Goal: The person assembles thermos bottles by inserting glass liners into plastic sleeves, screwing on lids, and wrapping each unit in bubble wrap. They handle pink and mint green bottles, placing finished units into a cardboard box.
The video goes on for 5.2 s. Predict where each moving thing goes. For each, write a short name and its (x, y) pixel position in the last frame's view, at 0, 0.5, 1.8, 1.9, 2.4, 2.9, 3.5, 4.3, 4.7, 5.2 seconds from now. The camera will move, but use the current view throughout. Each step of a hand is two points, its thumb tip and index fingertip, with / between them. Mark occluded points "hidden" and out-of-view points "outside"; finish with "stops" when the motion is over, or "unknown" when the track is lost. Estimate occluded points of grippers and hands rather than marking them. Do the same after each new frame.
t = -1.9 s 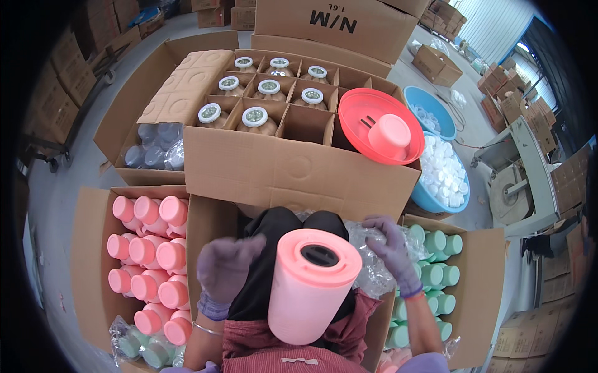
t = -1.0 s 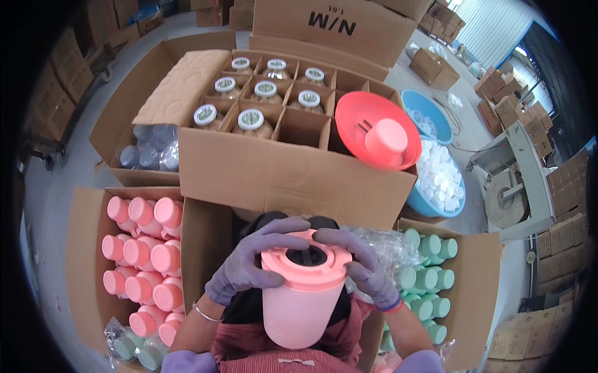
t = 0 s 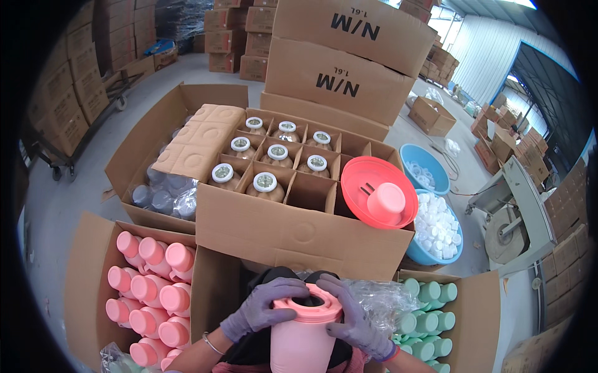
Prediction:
pink thermos shell: (303, 345) (306, 335) (306, 335) (306, 335) (306, 335) (306, 347) (316, 343) (314, 351) (314, 363) outside
pink thermos base with black center: (307, 302) (312, 270) hidden hidden (320, 162) (320, 162) (314, 173) (316, 305) (319, 321) (402, 356)
silver glass liner: (265, 188) (265, 188) (257, 166) (267, 175) (314, 273) (304, 315) (319, 316) hidden hidden hidden
left hand: (297, 321)/(305, 294) (299, 291)/(309, 262) (238, 205)/(259, 198) (234, 193)/(271, 189) (289, 260)/(302, 242) (291, 203)/(291, 203) (301, 184)/(295, 181) (295, 319)/(308, 300) (306, 336)/(310, 315) (313, 362)/(313, 346)
right hand: (321, 328)/(320, 288) (327, 269)/(332, 240) (281, 169)/(287, 131) (287, 204)/(292, 160) (336, 291)/(352, 248) (304, 330)/(292, 313) (327, 253)/(341, 218) (332, 278)/(321, 273) (318, 300)/(300, 291) (390, 342)/(384, 330)

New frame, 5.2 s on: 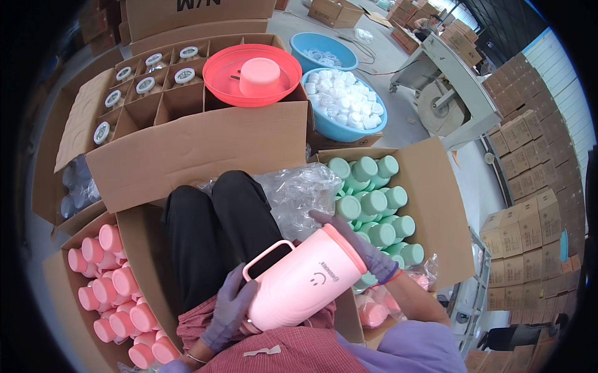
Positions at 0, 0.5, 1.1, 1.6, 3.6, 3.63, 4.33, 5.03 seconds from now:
pink thermos shell: (301, 283) (255, 333) (284, 260) (275, 268) (208, 319) (213, 307) (223, 311) (150, 250)
pink thermos base with black center: (346, 248) (285, 317) (344, 243) (320, 222) (223, 307) (224, 301) (235, 300) (90, 215)
left hand: (253, 284)/(250, 265) (267, 295)/(274, 290) (233, 269)/(242, 251) (223, 236)/(237, 239) (209, 254)/(212, 236) (210, 260)/(212, 242) (199, 320)/(200, 281) (124, 276)/(134, 281)
right hand: (326, 234)/(314, 221) outside/(260, 364) (322, 199)/(295, 203) (303, 207)/(286, 182) (258, 363)/(194, 339) (247, 361)/(192, 338) (262, 352)/(198, 326) (217, 195)/(211, 158)

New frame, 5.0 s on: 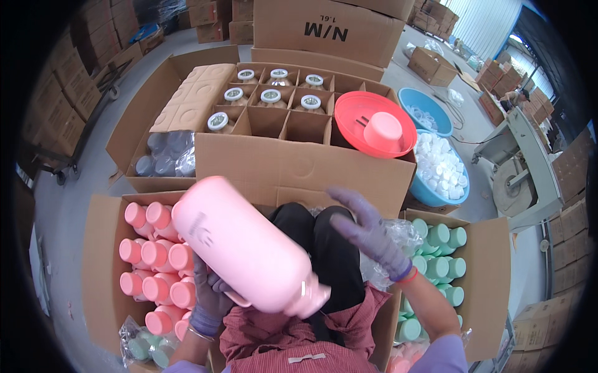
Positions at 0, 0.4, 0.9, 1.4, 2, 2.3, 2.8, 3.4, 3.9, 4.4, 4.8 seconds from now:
pink thermos shell: (245, 247) (251, 223) (246, 220) (248, 220) (256, 218) (265, 218) (257, 231) (264, 235) (258, 192) (283, 215) (274, 208)
pink thermos base with black center: (194, 192) hidden hidden hidden hidden hidden hidden hidden (158, 176) (179, 193) (193, 204)
pink cup cap: (383, 131) (381, 131) (349, 191) (306, 310) (306, 310) (306, 310) (306, 310) (346, 252) (366, 205) (355, 265) (365, 215)
white stopper: hidden hidden hidden hidden (410, 192) (348, 218) (336, 232) hidden hidden hidden hidden
left hand: (201, 257)/(209, 265) (229, 252)/(228, 257) (253, 258)/(245, 258) (222, 251)/(229, 247) (227, 241)/(234, 251) (233, 246)/(253, 250) (225, 256)/(247, 257) (224, 254)/(238, 261) (222, 228)/(247, 242) (237, 228)/(240, 239) (244, 243)/(259, 243)
right hand: (331, 224)/(332, 190) (372, 138)/(383, 109) (340, 220)/(354, 168) (441, 192)/(449, 186) (415, 200)/(421, 187) (343, 232)/(359, 200) (322, 249)/(340, 213) (333, 273)/(371, 229) (375, 214)/(371, 173) (353, 293)/(348, 300) (382, 178)/(351, 177)

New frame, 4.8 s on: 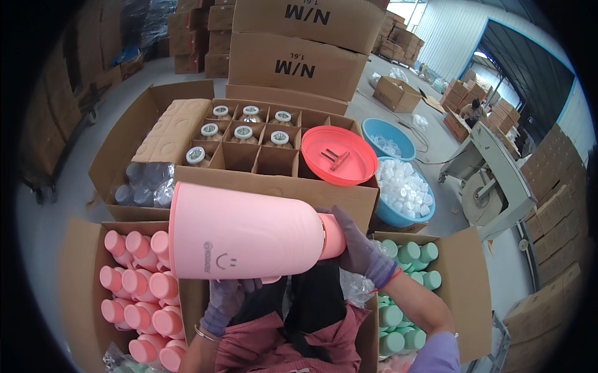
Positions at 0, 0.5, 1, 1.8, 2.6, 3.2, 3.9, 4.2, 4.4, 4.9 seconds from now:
pink thermos shell: (249, 233) (269, 275) (286, 316) (286, 316) (270, 322) (291, 321) (374, 287) (405, 320) (407, 329) hidden
pink thermos base with black center: (175, 230) (230, 328) hidden hidden hidden hidden hidden hidden hidden hidden
pink cup cap: (331, 236) (322, 207) (284, 263) (284, 263) (254, 260) (274, 257) (337, 225) (405, 271) (422, 302) hidden
clear plastic bag: hidden hidden (359, 264) (303, 142) (246, 302) (259, 300) (347, 273) (402, 309) (411, 324) hidden
mint green thermos shell: (389, 343) (389, 343) (389, 343) (389, 343) (389, 343) (389, 343) (393, 342) (469, 327) (513, 298) (390, 265)
mint green cup cap: (394, 337) (394, 337) (394, 337) (394, 337) (394, 337) (389, 341) (404, 343) (507, 355) (523, 338) (440, 350)
mint green thermos base with black center: hidden hidden hidden hidden hidden hidden hidden (442, 309) (506, 270) (433, 262)
left hand: (223, 267)/(237, 267) (249, 281)/(253, 265) (241, 302)/(256, 290) (279, 203)/(286, 177) (224, 348)/(230, 335) (225, 307)/(236, 302) (318, 304)/(316, 308) (383, 322)/(386, 324) (399, 343)/(397, 344) (311, 249)/(325, 246)
right hand: (344, 202)/(316, 204) (315, 186)/(295, 202) (371, 248)/(380, 240) (343, 188)/(351, 152) (314, 368)/(316, 360) (375, 348)/(396, 333) (406, 347)/(402, 337) (511, 368)/(509, 346) (532, 359)/(536, 331) (419, 368)/(409, 329)

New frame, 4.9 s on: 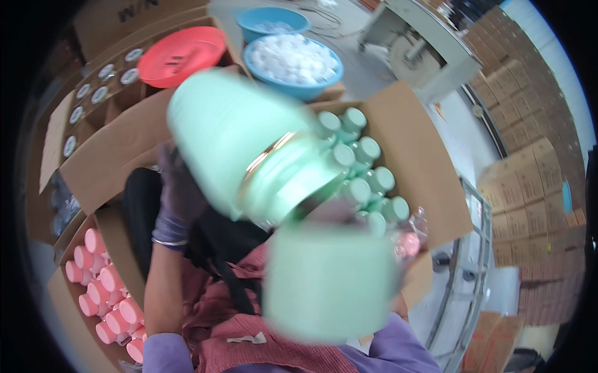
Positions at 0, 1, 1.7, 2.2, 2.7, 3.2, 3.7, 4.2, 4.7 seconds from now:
mint green thermos shell: (248, 145) (133, 145) (153, 240) (166, 236) (160, 240) (168, 234) (164, 234) (164, 234) (159, 230)
mint green cup cap: (327, 282) (163, 44) stops
mint green thermos base with black center: (319, 120) (105, 174) (152, 203) (159, 201) (150, 202) (163, 191) (152, 192) (152, 192) (134, 186)
left hand: (179, 165)/(201, 154) (94, 185)/(108, 168) (131, 184)/(162, 179) (135, 216)/(145, 205) (117, 201)/(139, 181) (116, 207)/(133, 185) (110, 201)/(124, 179) (107, 214)/(117, 187) (138, 240)/(138, 175)
right hand: (324, 302)/(277, 238) (172, 108)/(171, 81) (146, 229)/(136, 208) (172, 203)/(167, 202) (158, 219)/(139, 193) (183, 203)/(163, 168) (175, 188)/(169, 161) (188, 172)/(185, 150) (148, 192)/(132, 153)

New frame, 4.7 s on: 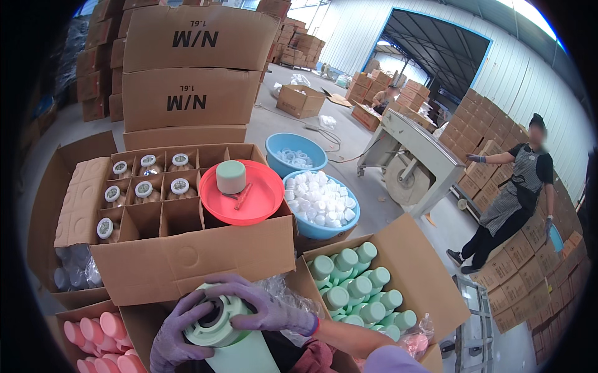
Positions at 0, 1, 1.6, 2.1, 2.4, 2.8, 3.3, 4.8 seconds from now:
mint green thermos shell: (241, 354) (233, 348) (218, 340) (218, 340) (218, 340) (218, 340) (229, 340) (229, 356)
mint green thermos base with black center: (212, 315) (164, 208) (161, 211) (161, 211) (161, 211) (161, 211) (159, 211) (167, 240)
silver glass liner: (108, 231) (108, 231) (106, 231) (94, 231) (133, 254) (165, 292) (213, 335) (216, 335)
left hand: (217, 361)/(207, 302) (200, 310)/(210, 291) (123, 298)/(127, 279) (96, 276)/(104, 248) (106, 265)/(110, 247) (133, 268)/(146, 244) (207, 351)/(215, 319) (178, 275)/(158, 236)
right hand: (230, 324)/(208, 285) (161, 220)/(162, 193) (107, 237)/(102, 220) (94, 222)/(84, 168) (169, 254)/(163, 226) (210, 284)/(206, 278) (169, 229)/(165, 214) (166, 244)/(160, 234)

